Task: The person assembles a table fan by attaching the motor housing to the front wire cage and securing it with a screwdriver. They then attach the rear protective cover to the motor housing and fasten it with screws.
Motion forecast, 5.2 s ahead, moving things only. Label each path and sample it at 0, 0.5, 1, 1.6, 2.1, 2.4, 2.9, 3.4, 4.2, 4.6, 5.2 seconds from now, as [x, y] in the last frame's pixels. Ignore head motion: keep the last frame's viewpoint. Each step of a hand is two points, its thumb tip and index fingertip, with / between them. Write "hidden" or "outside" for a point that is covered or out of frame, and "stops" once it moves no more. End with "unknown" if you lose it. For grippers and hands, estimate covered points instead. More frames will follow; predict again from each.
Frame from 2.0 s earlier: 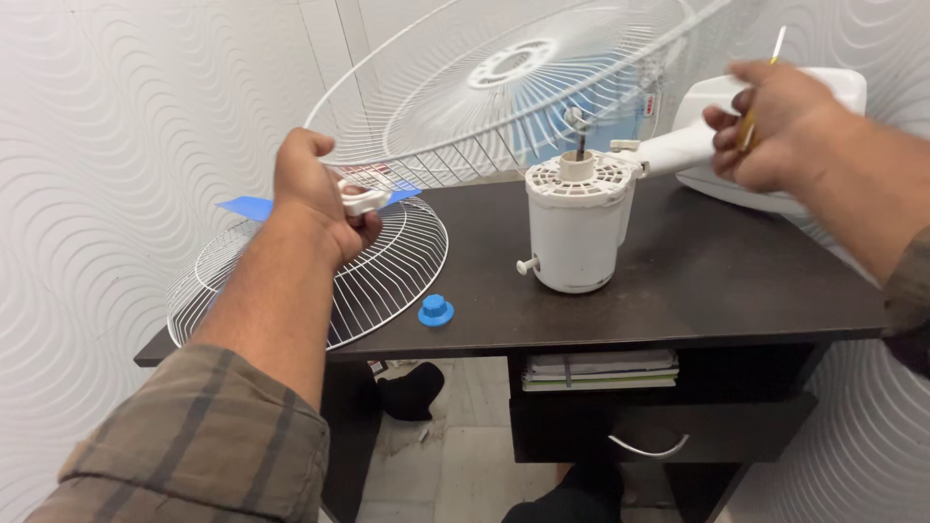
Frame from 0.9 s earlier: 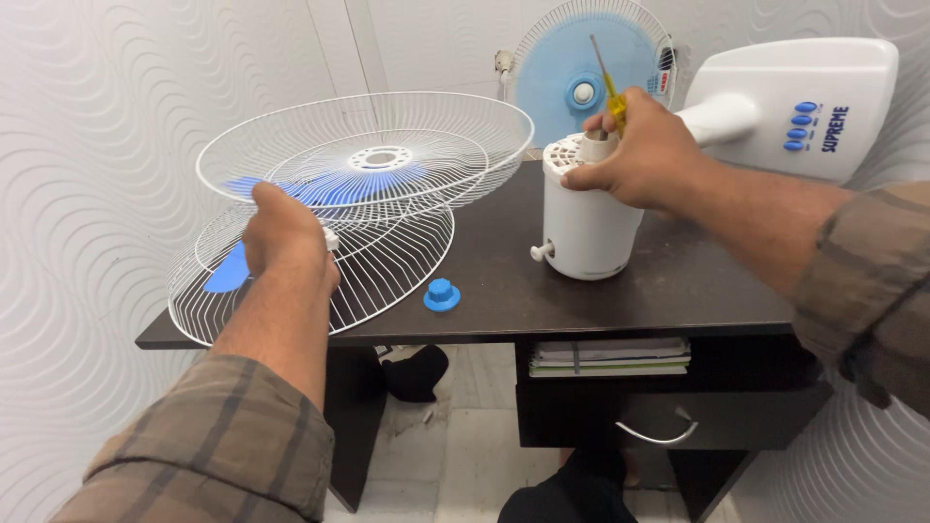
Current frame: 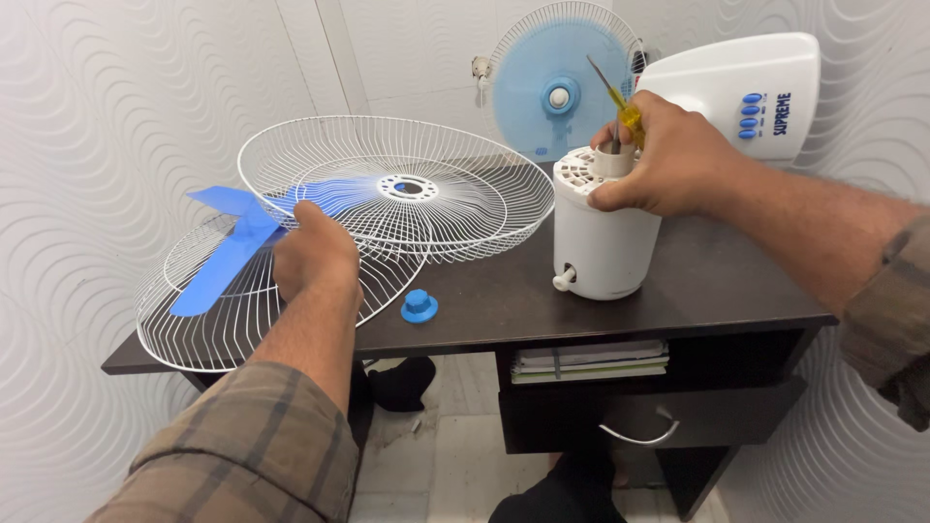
white wire fan guard with open hub ring: [407, 187] [431, 188] [455, 185] [461, 189] [499, 191] [550, 209] [618, 246] [637, 253] stops
white table fan body with motor housing and base: [606, 228] [624, 228] [646, 228] [678, 204] [717, 120] [703, 128] [614, 194] [590, 215] stops
yellow-handled screwdriver: [622, 106] [645, 104] [690, 90] [778, 58] [745, 51] [726, 47] [695, 40] [657, 68] [678, 80] [705, 83] [692, 103]
white plastic lock nut: hidden hidden hidden hidden hidden [458, 277] [479, 302] [448, 283] [405, 258] [430, 271] [414, 280]
left hand: [298, 209]/[333, 247] [327, 211]/[357, 252] [346, 202]/[377, 246] [348, 207]/[382, 254] [381, 208]/[408, 255] [422, 216]/[449, 262] [447, 246]/[466, 284] [438, 252]/[420, 279] [417, 256]/[393, 249] [416, 245]/[402, 267] [604, 197]/[541, 146]
right hand: [600, 205]/[626, 143] [624, 202]/[648, 138] [644, 144]/[671, 139] [716, 90]/[748, 81] [780, 82]/[799, 82] [765, 77]/[776, 82] [635, 69]/[670, 60] [609, 105]/[638, 100] [613, 124]/[649, 112] [649, 112]/[677, 104] [721, 69]/[680, 103]

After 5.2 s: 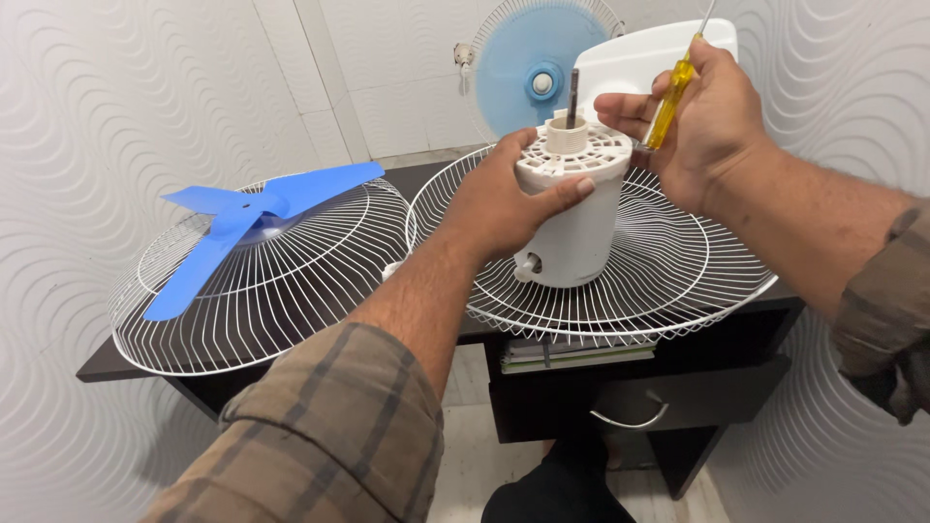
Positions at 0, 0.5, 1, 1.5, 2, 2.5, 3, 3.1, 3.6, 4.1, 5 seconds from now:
yellow-handled screwdriver: [679, 84] [636, 60] [615, 33] [600, 69] [568, 73] [571, 71] [574, 67] [568, 67] [561, 71] [565, 73] [557, 70]
left hand: [591, 183]/[527, 133] [575, 164]/[515, 143] [578, 173]/[516, 145] [583, 178]/[517, 147] stops
right hand: [707, 48]/[666, 84] [636, 80]/[643, 60] outside/[626, 21] [578, 74]/[595, 26] [552, 88]/outside [548, 74]/[573, 1] [567, 71]/[576, 6] [561, 75]/[563, 8] [546, 80]/[555, 12] [557, 66]/[548, 11] [555, 64]/[545, 14]

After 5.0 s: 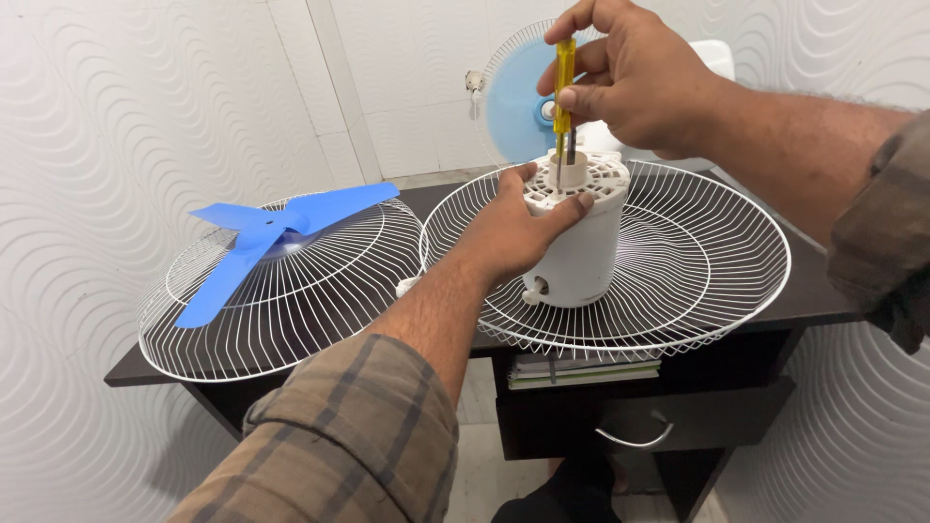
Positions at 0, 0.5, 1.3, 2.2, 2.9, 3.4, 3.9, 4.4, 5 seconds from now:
white table fan body with motor housing and base: [586, 228] [586, 228] [585, 228] [585, 225] [584, 226] [586, 226] [581, 206] [586, 185] [520, 212]
yellow-handled screwdriver: [564, 94] [578, 91] [615, 126] [612, 126] [624, 128] [620, 125] [635, 131] [649, 187] [575, 269]
left hand: [588, 200]/[523, 170] [586, 199]/[522, 168] [586, 196]/[522, 166] [588, 198]/[524, 168] [586, 195]/[525, 167] [586, 195]/[525, 167] [619, 225]/[526, 163] [587, 250]/[553, 147] [495, 243]/[517, 208]
right hand: [561, 89]/[552, 42] [562, 94]/[574, 38] [615, 114]/[665, 68] [619, 111]/[655, 72] [634, 112]/[678, 73] [627, 110]/[671, 68] [646, 107]/[686, 83] [670, 169]/[655, 168] [587, 261]/[583, 269]

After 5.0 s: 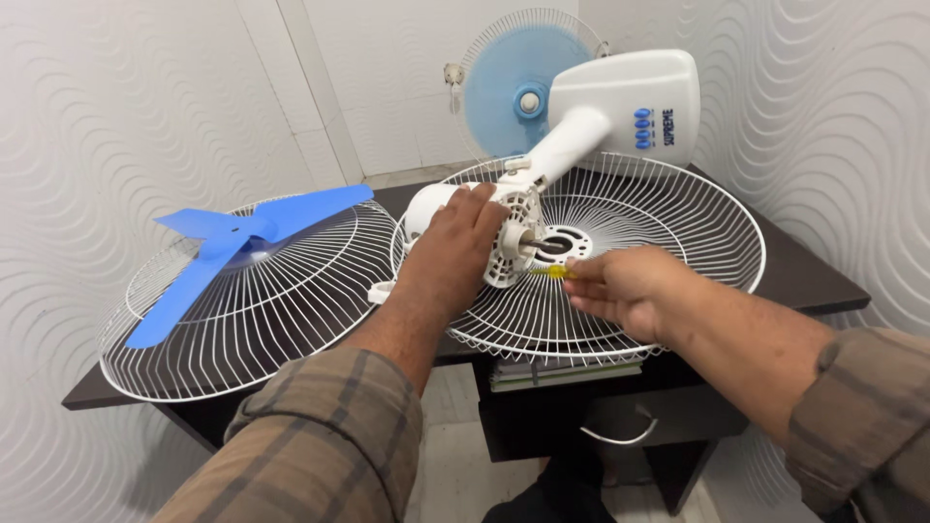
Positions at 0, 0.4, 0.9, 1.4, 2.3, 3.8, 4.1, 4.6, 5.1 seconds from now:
yellow-handled screwdriver: [558, 270] [550, 289] [547, 285] [550, 284] [550, 285] [540, 269] [546, 271] stops
left hand: [477, 246]/[499, 210] [495, 292]/[477, 188] [496, 277]/[472, 193] stops
right hand: [570, 261]/[567, 269] [552, 303]/[566, 327] [551, 296]/[555, 314] [553, 294]/[558, 313] [551, 302]/[569, 314] [545, 279]/[561, 299] [544, 281]/[552, 266] [543, 273]/[542, 303] [536, 294]/[559, 296]

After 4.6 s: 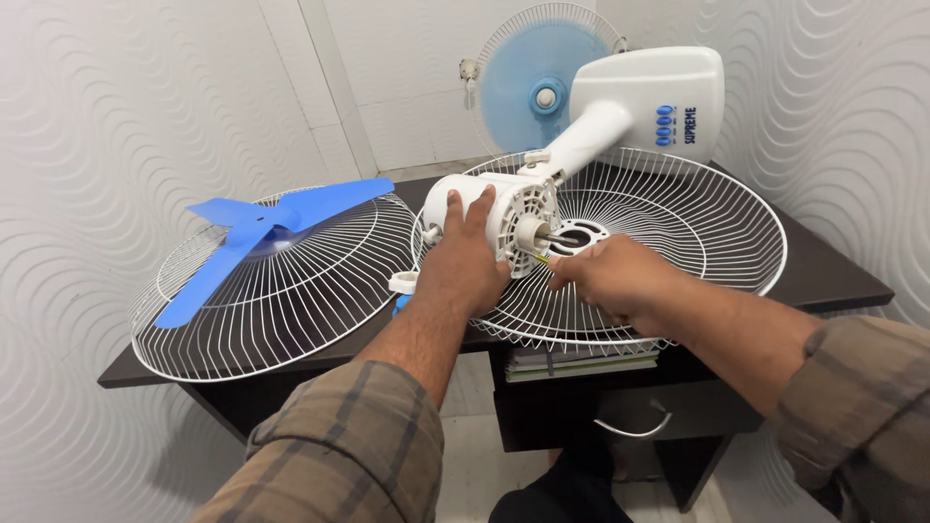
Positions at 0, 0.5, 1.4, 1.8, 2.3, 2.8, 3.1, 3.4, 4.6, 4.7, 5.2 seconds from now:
yellow-handled screwdriver: [549, 261] [553, 267] [557, 263] [551, 266] [547, 262] [559, 271] [547, 259] [556, 253] [564, 282] [566, 285] [565, 276]
left hand: [504, 268]/[480, 185] [505, 269]/[482, 186] [506, 269]/[482, 187] [505, 269]/[480, 186] [507, 267]/[482, 186] [507, 269]/[482, 186] [506, 267]/[480, 184] [504, 267]/[479, 184] [544, 251]/[549, 258] [544, 255]/[550, 261] [510, 245]/[493, 245]
right hand: [552, 263]/[551, 293] [545, 285]/[568, 287] [547, 277]/[577, 290] [551, 252]/[550, 297] [544, 271]/[571, 289] [556, 254]/[555, 291] [549, 252]/[557, 287] [540, 264]/[564, 267] [553, 277]/[544, 269] [550, 276]/[544, 271] [567, 264]/[553, 281]

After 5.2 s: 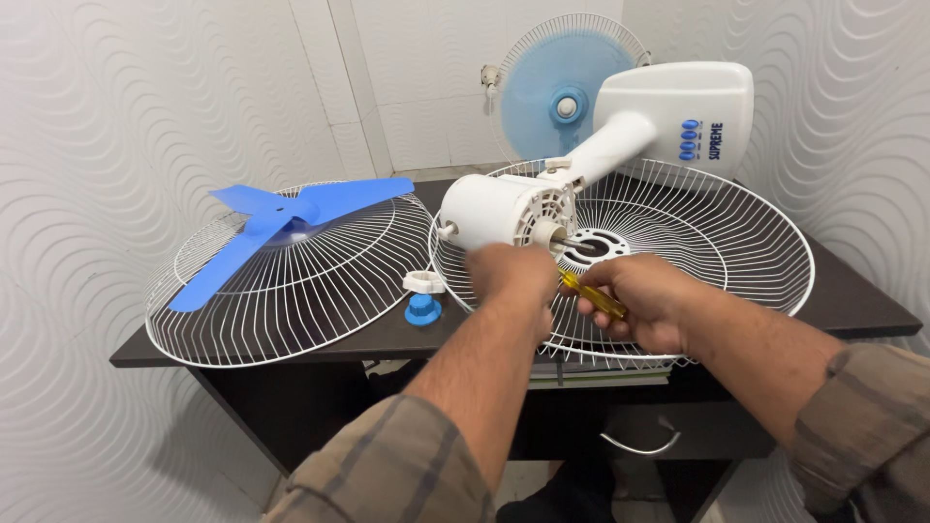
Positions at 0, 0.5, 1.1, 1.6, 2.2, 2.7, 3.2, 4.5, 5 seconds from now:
yellow-handled screwdriver: [584, 289] [582, 276] [563, 267] [568, 271] [580, 277] [573, 263] [565, 265] stops
left hand: [529, 254]/[511, 253] [496, 278]/[507, 194] [499, 275]/[505, 197] [501, 279]/[505, 198] [501, 285]/[505, 199] stops
right hand: [588, 277]/[572, 293] [579, 271]/[580, 278] [568, 273]/[571, 296] [560, 285]/[572, 291] [573, 262]/[572, 285] [563, 276]/[578, 267] [570, 267]/[565, 285] [566, 275]/[574, 263] [571, 267]/[568, 266]

